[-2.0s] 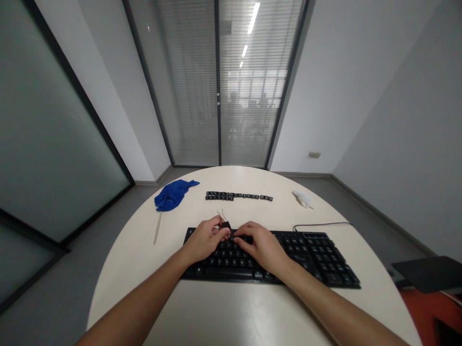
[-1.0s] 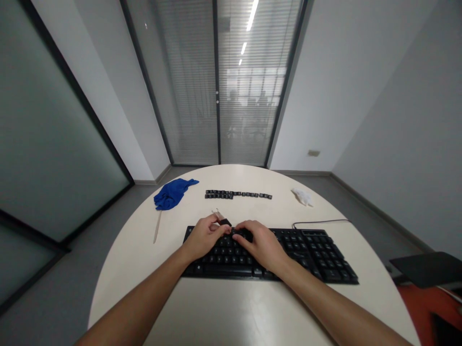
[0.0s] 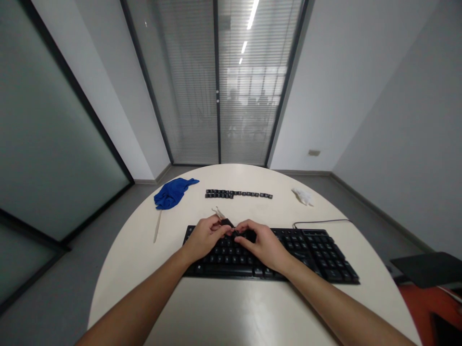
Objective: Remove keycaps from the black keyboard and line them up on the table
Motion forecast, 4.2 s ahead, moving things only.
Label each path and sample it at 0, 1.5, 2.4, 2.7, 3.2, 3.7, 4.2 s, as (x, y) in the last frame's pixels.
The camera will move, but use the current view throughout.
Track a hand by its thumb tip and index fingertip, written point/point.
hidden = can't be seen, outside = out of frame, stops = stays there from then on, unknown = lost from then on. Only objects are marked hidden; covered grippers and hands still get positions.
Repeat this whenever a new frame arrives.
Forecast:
black keycap: (236, 233) (237, 230) (242, 202) (237, 199) stops
left hand: (230, 226)/(231, 229) (226, 219)/(225, 221) (227, 223)/(225, 224) stops
right hand: (236, 238)/(235, 231) (239, 235)/(235, 229) (243, 207)/(242, 204) (240, 202)/(238, 199) (240, 198)/(238, 195) (238, 198)/(236, 194) (238, 204)/(236, 194)

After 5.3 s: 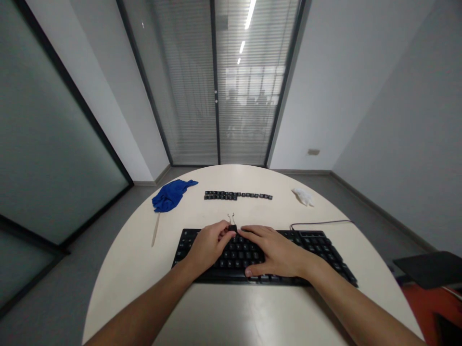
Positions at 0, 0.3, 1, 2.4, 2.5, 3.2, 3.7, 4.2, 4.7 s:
black binder clip: (232, 228) (230, 228) (226, 224) (226, 226) (226, 227) (221, 220) stops
black keycap: hidden hidden (236, 235) (240, 234) (240, 234) (240, 233) (251, 221) (244, 203) (240, 198)
left hand: (234, 232)/(233, 238) (234, 231)/(231, 237) (232, 227)/(231, 230) (232, 227)/(237, 228) (232, 228)/(237, 229) (226, 221)/(226, 223) (228, 224)/(225, 226) stops
right hand: (250, 277)/(238, 231) (244, 266)/(235, 234) (238, 242)/(236, 235) (243, 238)/(243, 234) (243, 239)/(242, 232) (241, 238)/(237, 231) (254, 224)/(249, 219) (245, 205)/(243, 203) (243, 199)/(241, 197)

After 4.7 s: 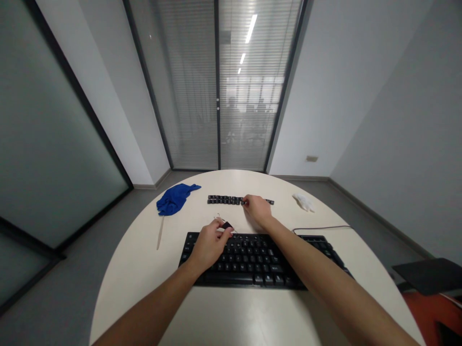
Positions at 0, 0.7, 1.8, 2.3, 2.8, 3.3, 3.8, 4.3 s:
black binder clip: (227, 226) (226, 225) (231, 226) (236, 229) (235, 230) (234, 231) (229, 226) (234, 233)
left hand: (232, 227)/(230, 230) (232, 227)/(230, 230) (236, 229)/(235, 234) (239, 233)/(236, 240) (238, 233)/(235, 241) (238, 236)/(234, 241) (236, 230)/(230, 234) (240, 238)/(240, 240)
right hand: (246, 204)/(244, 201) (246, 205)/(243, 200) (253, 275)/(242, 233) (252, 279)/(240, 237) (252, 280)/(239, 238) (248, 263)/(238, 239) (244, 253)/(237, 240) (242, 245)/(242, 242)

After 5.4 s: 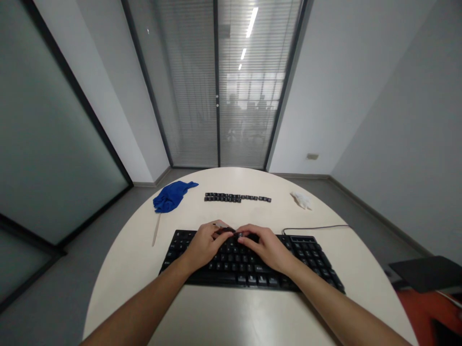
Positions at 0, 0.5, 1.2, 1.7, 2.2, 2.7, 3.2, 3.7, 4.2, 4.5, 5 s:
black binder clip: (226, 231) (228, 235) (226, 234) (226, 231) (227, 231) (226, 231) (227, 234) (225, 229) (219, 221) stops
black keycap: (237, 235) (240, 236) (240, 234) (239, 235) (238, 238) (239, 239) (239, 238) (242, 234) (244, 230) (247, 221) (248, 207)
left hand: (232, 231)/(233, 236) (234, 236)/(239, 237) (232, 234)/(235, 234) (232, 232)/(233, 235) (233, 233)/(233, 238) (232, 233)/(234, 237) (234, 236)/(235, 237) (231, 231)/(233, 232) (224, 222)/(223, 224) (226, 224)/(224, 227) (227, 224)/(223, 229)
right hand: (239, 239)/(235, 233) (238, 240)/(236, 234) (239, 237)/(236, 230) (239, 239)/(237, 233) (237, 244)/(236, 237) (239, 244)/(236, 239) (238, 244)/(236, 235) (240, 245)/(236, 228) (241, 234)/(240, 227) (248, 225)/(244, 218) (249, 208)/(247, 207)

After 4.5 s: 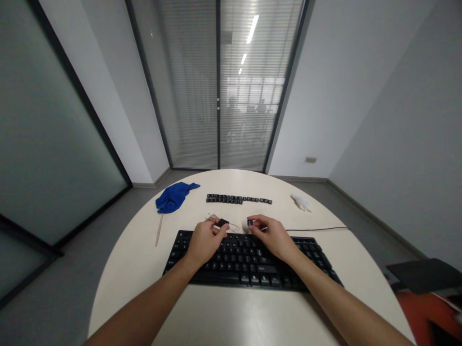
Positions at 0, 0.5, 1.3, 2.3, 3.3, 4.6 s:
black binder clip: (223, 223) (224, 224) (225, 225) (224, 224) (225, 224) (232, 229)
black keycap: (250, 222) (250, 209) (245, 202) stops
left hand: (229, 224)/(227, 228) (230, 225)/(226, 229) (230, 226)/(227, 229) (230, 225)/(227, 230) (231, 227)/(229, 230) (236, 232)/(236, 237)
right hand: (250, 226)/(247, 219) (251, 210)/(249, 209) (247, 201)/(247, 201) (246, 201)/(246, 201) (251, 218)/(252, 215) (246, 258)/(238, 238)

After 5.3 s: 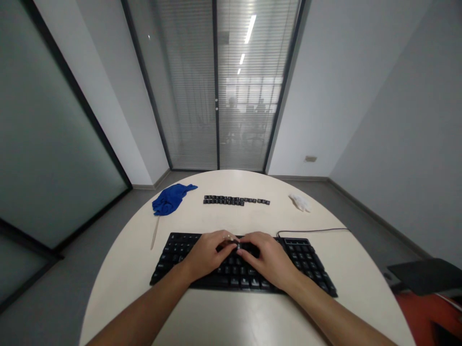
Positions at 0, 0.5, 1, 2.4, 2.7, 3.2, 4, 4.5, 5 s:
black binder clip: (232, 241) (232, 244) (232, 244) (227, 231) (228, 232) (225, 230) stops
black keycap: hidden hidden (239, 246) (235, 250) (237, 254) (252, 232) (250, 211) (247, 204) (246, 203)
left hand: (235, 244)/(240, 244) (237, 248)/(239, 249) (237, 248)/(236, 251) (232, 236)/(232, 240) (232, 237)/(232, 241) (230, 233)/(228, 237) stops
right hand: (239, 251)/(237, 243) (239, 256)/(238, 250) (241, 254)/(238, 249) (241, 253)/(235, 248) (239, 259)/(234, 254) (253, 235)/(250, 230) (252, 214)/(251, 212) (248, 206)/(248, 202) (247, 205)/(247, 201)

